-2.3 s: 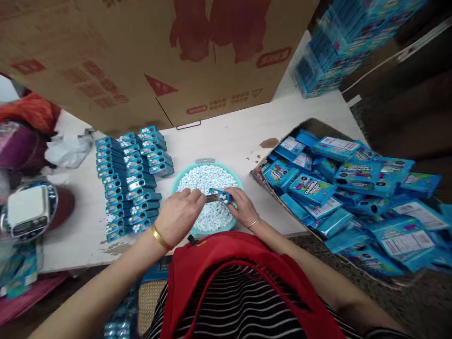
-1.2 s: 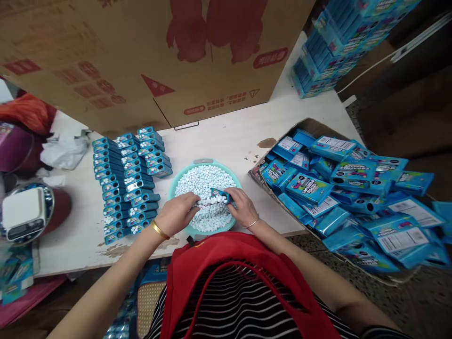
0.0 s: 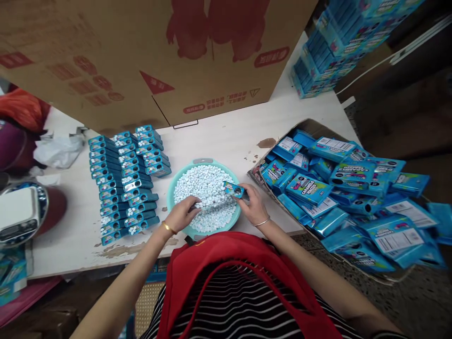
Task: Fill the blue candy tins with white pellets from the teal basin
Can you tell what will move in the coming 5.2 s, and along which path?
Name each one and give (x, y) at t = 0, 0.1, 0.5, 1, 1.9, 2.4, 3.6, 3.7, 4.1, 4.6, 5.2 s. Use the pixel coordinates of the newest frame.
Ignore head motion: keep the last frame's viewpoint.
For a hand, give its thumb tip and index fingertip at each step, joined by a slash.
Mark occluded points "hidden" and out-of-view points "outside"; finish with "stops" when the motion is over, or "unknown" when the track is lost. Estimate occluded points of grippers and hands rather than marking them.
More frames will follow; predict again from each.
metal scoop: (208, 204) (204, 205) (213, 202) (224, 193) (165, 180) (205, 198) (194, 193) (189, 198) (214, 198) (210, 201) (184, 182)
blue candy tin: (234, 190) (228, 193) (216, 197) (216, 200) (158, 176) stops
blue candy tin: hidden hidden hidden hidden (307, 190) (246, 200) (225, 196) (229, 194) (241, 191) (222, 197) (228, 195)
left hand: (200, 209)/(201, 204) (197, 210)/(198, 204) (200, 207)/(204, 212) (213, 202)/(215, 195) (160, 191)/(159, 184) (208, 202)/(209, 199) (183, 202)/(184, 200) (182, 203)/(184, 203) (207, 203)/(209, 198) (200, 208)/(202, 204) (175, 187)/(179, 189)
right hand: (238, 198)/(237, 187) (236, 199)/(231, 188) (227, 206)/(219, 194) (222, 203)/(221, 189) (302, 186)/(310, 178) (246, 206)/(252, 196) (235, 204)/(230, 193) (238, 202)/(235, 191) (246, 199)/(247, 189) (231, 204)/(226, 193) (237, 202)/(232, 191)

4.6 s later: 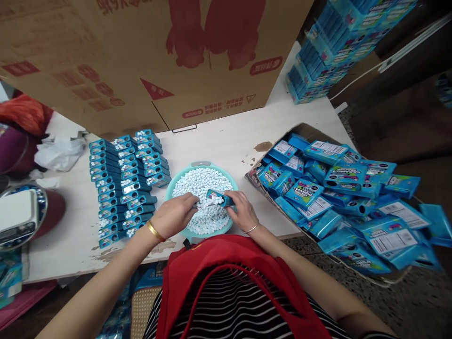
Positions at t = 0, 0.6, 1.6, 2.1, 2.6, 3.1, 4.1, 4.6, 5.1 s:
metal scoop: (206, 202) (182, 185) (209, 199) (189, 196) (209, 202) (208, 200) (189, 180) (154, 180) (167, 196)
blue candy tin: (219, 199) (225, 196) (221, 196) (227, 194) (237, 191) (223, 197) (194, 186) (155, 186) (156, 187)
blue candy tin: hidden hidden hidden hidden hidden hidden hidden (343, 161) (328, 171)
left hand: (196, 209)/(199, 206) (173, 190)/(177, 191) (196, 204)/(200, 200) (180, 203)/(181, 202) (206, 207)/(210, 202) (197, 209)/(198, 205) (199, 194)/(199, 188) (158, 191)/(154, 187) (161, 206)/(162, 199)
right hand: (228, 205)/(222, 195) (233, 204)/(228, 193) (229, 204)/(223, 194) (235, 202)/(231, 191) (241, 200)/(242, 189) (231, 204)/(225, 193) (251, 170)/(254, 162) (311, 181)/(335, 163) (341, 171)/(343, 163)

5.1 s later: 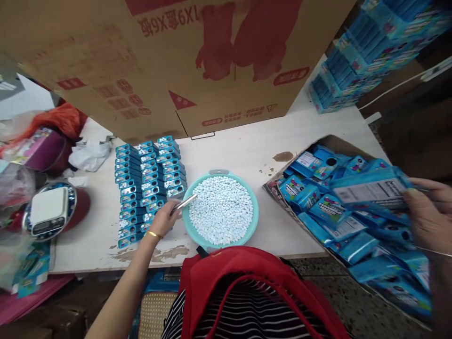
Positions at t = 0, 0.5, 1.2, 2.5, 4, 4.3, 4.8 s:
metal scoop: (186, 202) (219, 214) (225, 210) (223, 206) (224, 214) (225, 213) (237, 212)
blue candy tin: (371, 189) (255, 259) (250, 212) (263, 204) (262, 202) (253, 206) (239, 209)
left hand: (180, 211)/(181, 204) (220, 219)/(221, 216) (214, 219)/(218, 211) (221, 211)/(222, 207) (222, 218)/(224, 214) (217, 219)/(219, 214) (225, 217)/(225, 221)
right hand: (390, 192)/(389, 181) (270, 280)/(242, 235) (256, 221)/(251, 208) (263, 212)/(265, 202) (264, 211)/(264, 199) (260, 215)/(254, 202) (249, 218)/(240, 205)

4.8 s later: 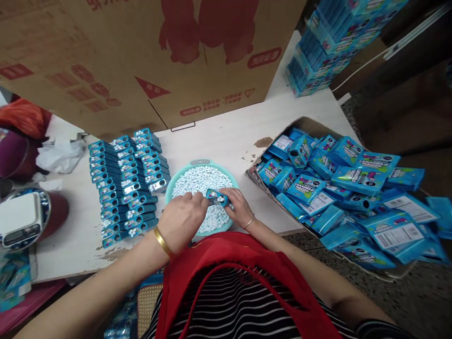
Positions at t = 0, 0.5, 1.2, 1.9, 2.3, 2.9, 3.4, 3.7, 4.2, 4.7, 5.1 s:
metal scoop: (211, 200) (201, 204) (208, 203) (213, 194) (190, 198) (140, 192) (154, 209) (171, 206) (192, 214) (214, 207) (218, 198)
blue candy tin: (218, 198) (236, 191) (226, 195) (216, 201) (194, 202) (148, 201) (138, 203) stops
blue candy tin: hidden hidden hidden hidden hidden (300, 152) (229, 185) (235, 193) (249, 216) (265, 203) (267, 172)
teal basin of white pellets: (202, 200) (202, 200) (202, 200) (202, 200) (202, 200) (202, 200) (202, 203) (207, 204) (212, 202) (217, 196) (217, 196)
cardboard tray of blue tins: (335, 196) (335, 196) (335, 196) (335, 196) (335, 196) (335, 196) (335, 196) (335, 196) (335, 196) (340, 190) (350, 176)
left hand: (199, 206)/(201, 210) (198, 207)/(201, 205) (198, 210)/(201, 205) (204, 210)/(206, 197) (185, 209)/(186, 201) (146, 205)/(139, 205) (164, 212)/(160, 213) (177, 211)/(174, 205) (184, 218)/(187, 216) (213, 213)/(213, 211) (221, 199)/(221, 195)
right hand: (228, 205)/(218, 193) (241, 199)/(236, 186) (235, 203)/(227, 191) (227, 208)/(220, 194) (268, 172)/(267, 159) (295, 153)/(303, 138) (227, 182)/(229, 178) (234, 189)/(236, 187) (241, 214)/(251, 203) (261, 201)/(262, 195) (264, 167)/(265, 165)

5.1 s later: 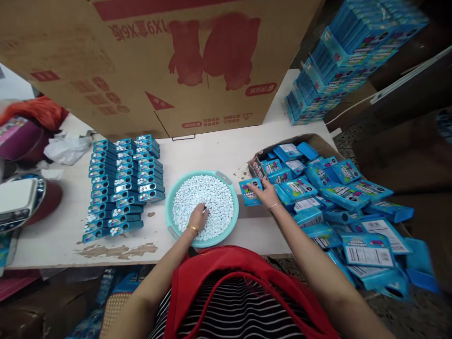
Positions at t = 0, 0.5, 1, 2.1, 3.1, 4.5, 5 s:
metal scoop: (205, 209) (205, 208) (207, 208) (208, 205) (187, 207) (189, 204) (210, 213)
blue candy tin: (251, 191) (240, 202) (216, 207) (236, 198) (222, 203) (224, 204) (236, 199)
left hand: (208, 211)/(208, 207) (197, 215)/(199, 209) (197, 213)/(200, 211) (202, 210)/(202, 206) (182, 211)/(183, 211) (180, 211)/(182, 210) (205, 219)/(208, 214)
right hand: (249, 186)/(252, 184) (238, 208)/(240, 198) (220, 213)/(216, 203) (234, 204)/(238, 194) (227, 208)/(223, 198) (224, 210)/(225, 199) (233, 205)/(236, 196)

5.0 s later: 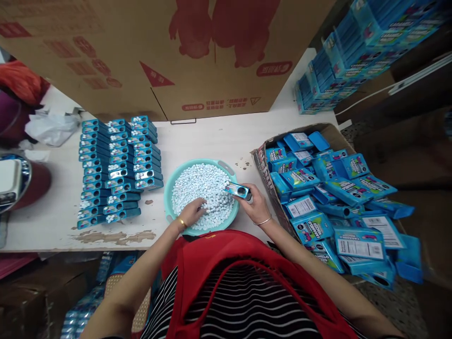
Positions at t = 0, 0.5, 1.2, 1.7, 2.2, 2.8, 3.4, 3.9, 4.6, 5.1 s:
metal scoop: (210, 203) (210, 197) (225, 200) (135, 196) (157, 197) (204, 202) (210, 199) (200, 189) (210, 194) (215, 195)
blue candy tin: (239, 191) (216, 198) (221, 206) (140, 202) (147, 192) stops
blue candy tin: hidden hidden hidden (297, 180) (278, 191) (246, 208) (223, 196) (226, 195) (240, 191) (221, 194)
left hand: (205, 209)/(207, 205) (198, 205)/(201, 203) (217, 210)/(218, 200) (138, 209)/(135, 200) (151, 207)/(151, 200) (206, 204)/(206, 202) (201, 205)/(202, 202) (187, 196)/(189, 196) (202, 200)/(204, 194) (202, 200)/(204, 199)
right hand: (235, 198)/(240, 188) (225, 203)/(219, 194) (222, 210)/(221, 195) (296, 179)/(313, 185) unknown

